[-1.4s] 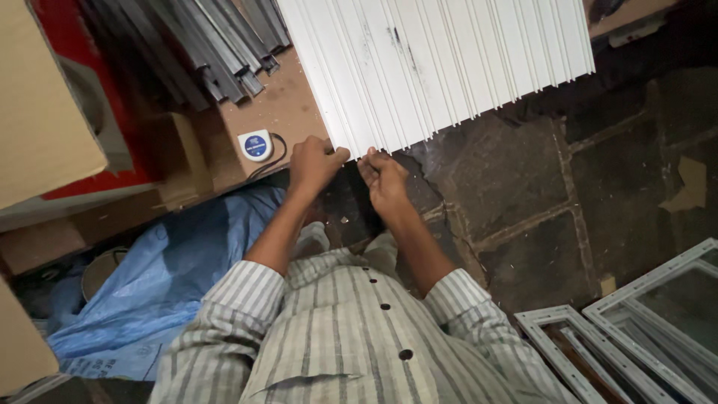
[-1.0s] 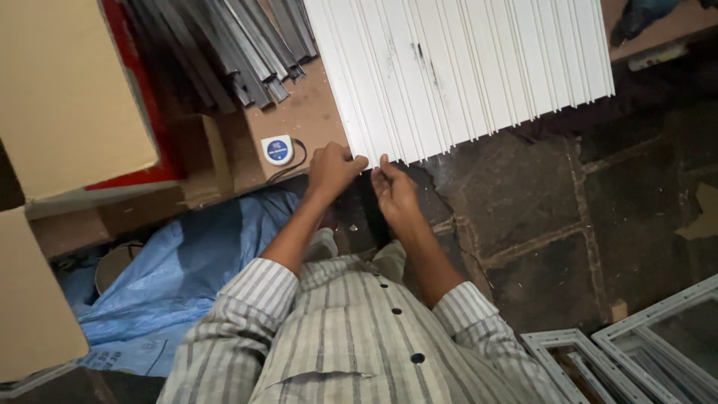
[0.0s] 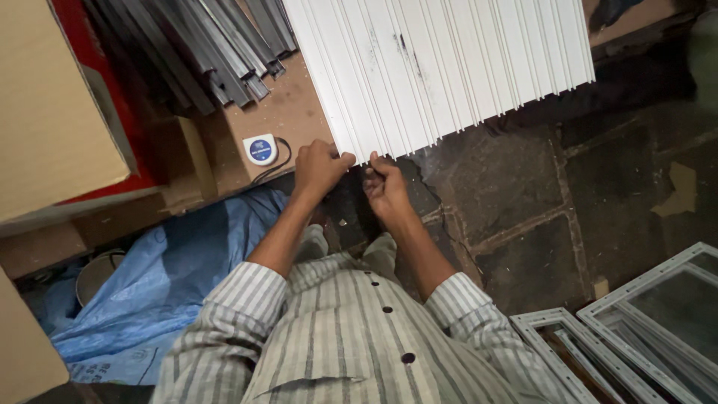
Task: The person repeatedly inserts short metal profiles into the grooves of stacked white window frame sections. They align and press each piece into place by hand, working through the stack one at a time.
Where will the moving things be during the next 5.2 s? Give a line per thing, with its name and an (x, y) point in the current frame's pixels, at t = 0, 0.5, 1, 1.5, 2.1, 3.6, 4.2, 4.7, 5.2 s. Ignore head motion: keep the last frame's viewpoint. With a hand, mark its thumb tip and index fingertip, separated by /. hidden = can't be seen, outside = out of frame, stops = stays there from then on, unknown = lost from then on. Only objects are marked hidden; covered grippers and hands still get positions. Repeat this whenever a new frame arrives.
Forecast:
long grey metal profile: hidden hidden (372, 161) (373, 166) (373, 172) hidden outside outside outside
short grey metal profile: hidden hidden hidden hidden hidden hidden hidden (208, 63) (251, 96)
left hand: (348, 156)/(335, 162) (346, 149)/(328, 154) (344, 148)/(330, 155) (341, 150)/(326, 156) (340, 150)/(327, 157) (274, 101)/(264, 98) (250, 103)/(240, 103) (232, 107)/(222, 105) (254, 145)/(247, 150)
right hand: (375, 153)/(377, 160) (368, 143)/(373, 153) (374, 165)/(375, 166) (373, 145)/(368, 154) (375, 183)/(378, 190) (527, 249)/(532, 252) outside (269, 32)/(268, 31) (367, 120)/(363, 113)

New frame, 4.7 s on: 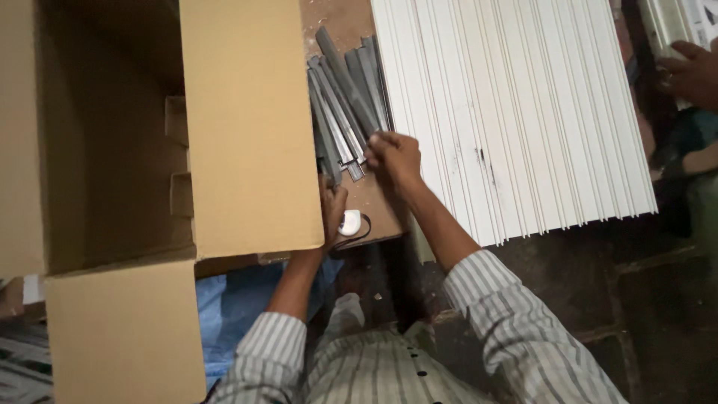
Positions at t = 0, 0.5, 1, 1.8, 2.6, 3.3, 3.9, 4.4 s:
short grey metal profile: (329, 157) (373, 196) (537, 346) (526, 391) (467, 331) (448, 292) (441, 262) (444, 257)
left hand: (337, 192)/(330, 189) (367, 234)/(358, 236) (503, 383)/(491, 385) (522, 391)/(528, 392) (454, 301)/(457, 304) (419, 286)/(422, 280) (330, 313)/(335, 309) (317, 325)/(322, 320)
right hand: (374, 138)/(372, 136) (444, 218)/(438, 210) (535, 310)/(609, 278) outside (491, 381)/(492, 362) (469, 337)/(466, 322) (460, 247)/(446, 236) (480, 240)/(457, 233)

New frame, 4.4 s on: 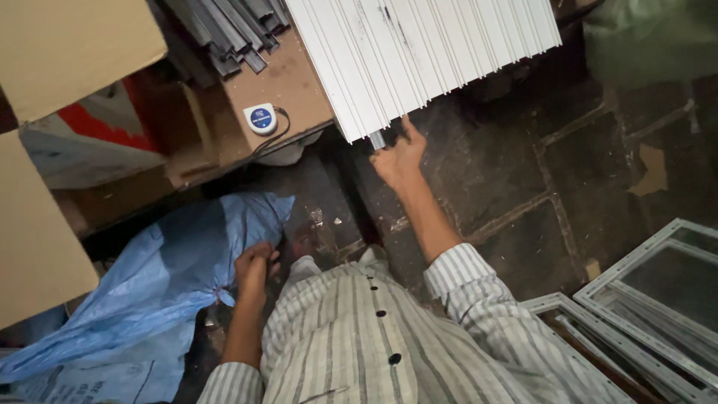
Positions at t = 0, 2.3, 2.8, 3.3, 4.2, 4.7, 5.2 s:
short grey metal profile: hidden hidden hidden outside (520, 30) (523, 26) (530, 54)
right hand: (405, 107)/(386, 116) outside outside (563, 11)/(573, 9) (522, 55)/(528, 49) (524, 51)/(528, 48) (545, 71)/(537, 72)

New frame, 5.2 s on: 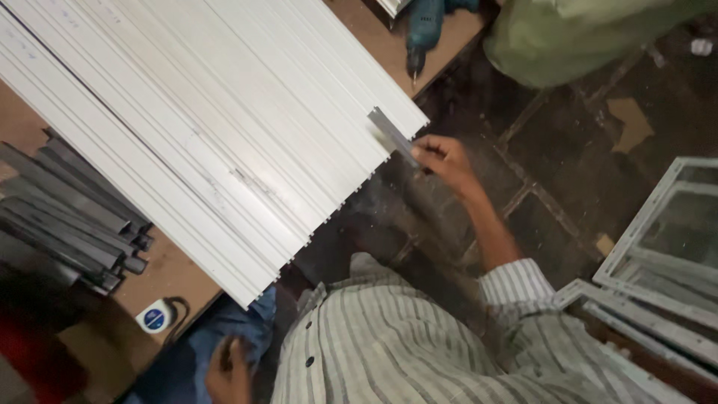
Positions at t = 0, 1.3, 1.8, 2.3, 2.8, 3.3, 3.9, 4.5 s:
short grey metal profile: (396, 138) (437, 189) (436, 160) (421, 164) (419, 160) (418, 159) (411, 149) (406, 151)
white grooved window frame section: (357, 65) (357, 65) (357, 65) (357, 65) (357, 65) (357, 65) (369, 82) (363, 78)
left hand: (237, 339)/(231, 331) (418, 203)/(431, 169) (421, 165)/(435, 117) (289, 228)/(267, 203) (265, 260)/(245, 245) (267, 251)/(249, 239) (271, 247)/(253, 234) (273, 238)/(256, 225)
right hand: (415, 151)/(411, 150) (454, 199)/(449, 192) (458, 182)/(460, 180) (438, 186)/(436, 185) (436, 175)/(434, 173) (433, 171)/(432, 170) (428, 169)/(424, 167) (417, 169)/(420, 168)

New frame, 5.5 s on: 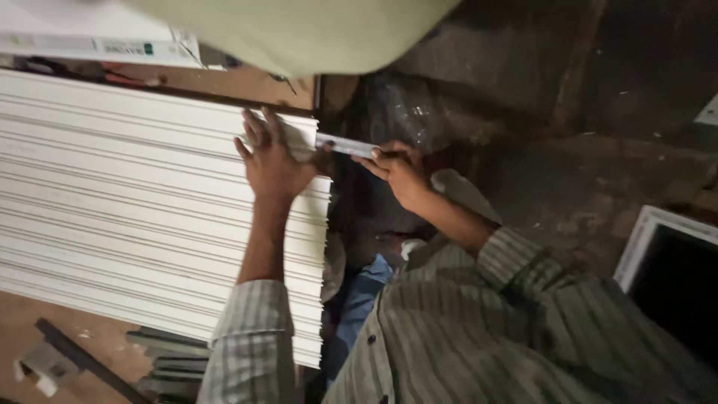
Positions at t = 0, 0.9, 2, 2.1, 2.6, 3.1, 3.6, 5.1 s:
short grey metal profile: (348, 147) (426, 117) (376, 150) (373, 153) (355, 148) (358, 138) (357, 146) hidden
white grooved window frame section: (163, 112) (116, 124) (127, 113) (127, 112) (123, 115) (117, 116) (119, 116) (103, 124)
left hand: (326, 147)/(262, 109) (310, 136)/(293, 114) (312, 144)/(290, 108) (325, 139)/(294, 100) (283, 146)/(269, 126) (294, 146)/(274, 127) (295, 148)/(279, 127) (295, 148)/(280, 125)
right hand: (375, 152)/(377, 156) (451, 126)/(453, 129) (407, 159)/(408, 157) (402, 161)/(403, 161) (388, 155)/(390, 156) (389, 147)/(389, 148) (383, 150)/(383, 155) (338, 136)/(337, 133)

